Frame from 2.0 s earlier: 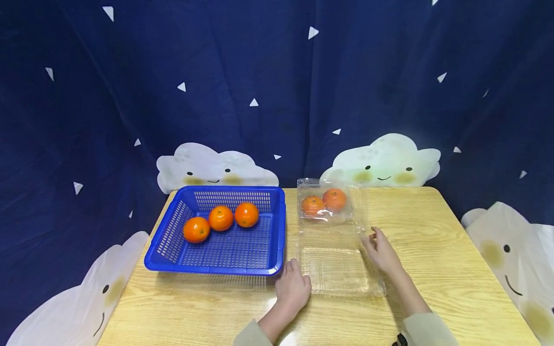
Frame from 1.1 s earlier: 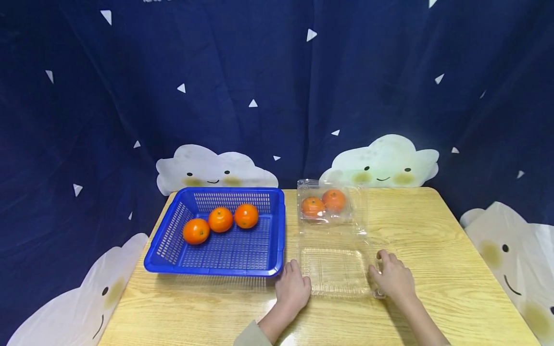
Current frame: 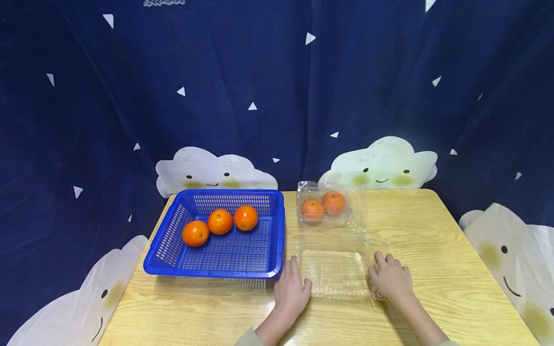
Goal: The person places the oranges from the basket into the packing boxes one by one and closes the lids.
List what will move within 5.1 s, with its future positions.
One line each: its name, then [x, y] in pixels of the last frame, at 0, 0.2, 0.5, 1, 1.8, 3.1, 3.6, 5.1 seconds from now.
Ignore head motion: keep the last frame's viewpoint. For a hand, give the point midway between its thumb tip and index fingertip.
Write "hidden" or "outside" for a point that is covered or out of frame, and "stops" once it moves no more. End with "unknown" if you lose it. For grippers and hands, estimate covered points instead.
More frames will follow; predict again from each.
left hand: [302, 267] [305, 266] [312, 265] [301, 248] [264, 223] [256, 219] stops

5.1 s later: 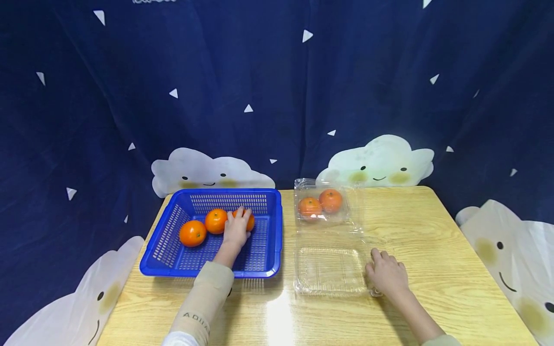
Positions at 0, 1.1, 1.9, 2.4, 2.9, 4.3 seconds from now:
orange: [243, 221] [262, 213] [286, 217] [309, 232] [328, 244] [350, 255]
left hand: [253, 221] [270, 213] [294, 219] [317, 234] [336, 247] [359, 258]

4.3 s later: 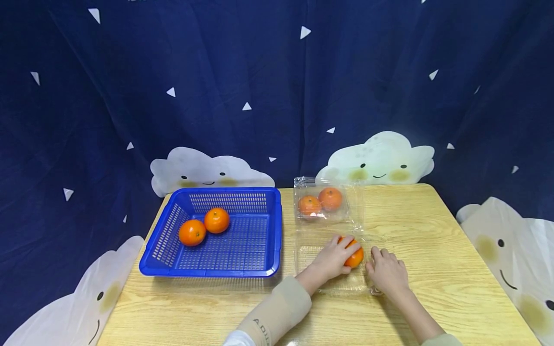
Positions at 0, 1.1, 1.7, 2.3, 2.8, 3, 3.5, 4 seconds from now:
left hand: [359, 257] [362, 257] [359, 258] [346, 253] [331, 239] [321, 227] [283, 204] [247, 197]

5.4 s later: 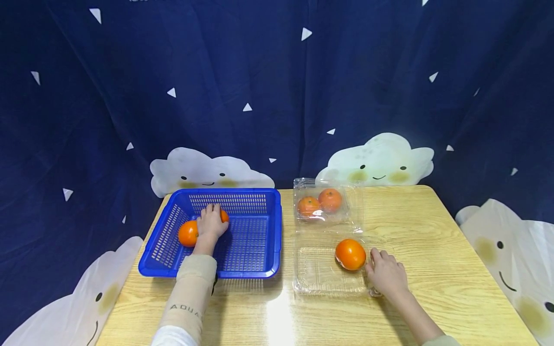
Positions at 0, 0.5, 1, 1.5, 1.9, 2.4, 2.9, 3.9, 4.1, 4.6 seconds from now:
orange: [217, 220] [217, 220] [218, 220] [220, 221] [226, 219] [239, 216] [251, 211] [281, 214] [288, 218] [304, 231]
left hand: [225, 213] [226, 214] [226, 216] [228, 217] [234, 216] [247, 212] [258, 210] [287, 214] [294, 219] [311, 232]

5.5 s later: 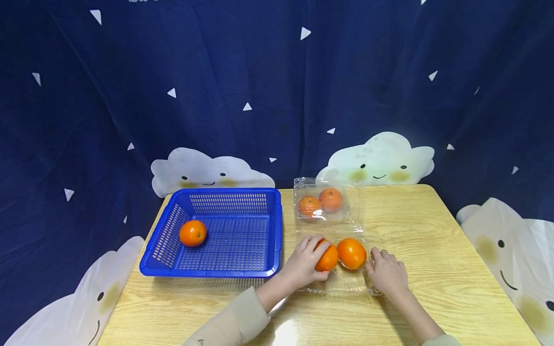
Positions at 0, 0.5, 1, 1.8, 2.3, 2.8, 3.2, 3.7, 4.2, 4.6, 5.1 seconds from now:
orange: [324, 257] [330, 264] [334, 272] stops
left hand: [332, 258] [339, 265] [341, 272] [342, 274] [345, 273] [344, 272] [344, 272] [341, 262] [322, 247] [302, 234] [281, 226]

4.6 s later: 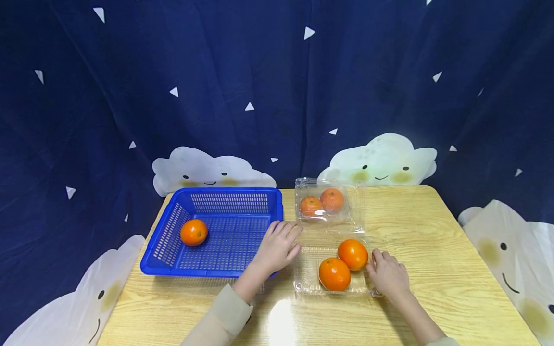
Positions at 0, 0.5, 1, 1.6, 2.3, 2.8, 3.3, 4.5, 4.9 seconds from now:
left hand: [303, 235] [282, 226] [262, 219] [235, 217] [214, 218] [205, 220] [204, 223] stops

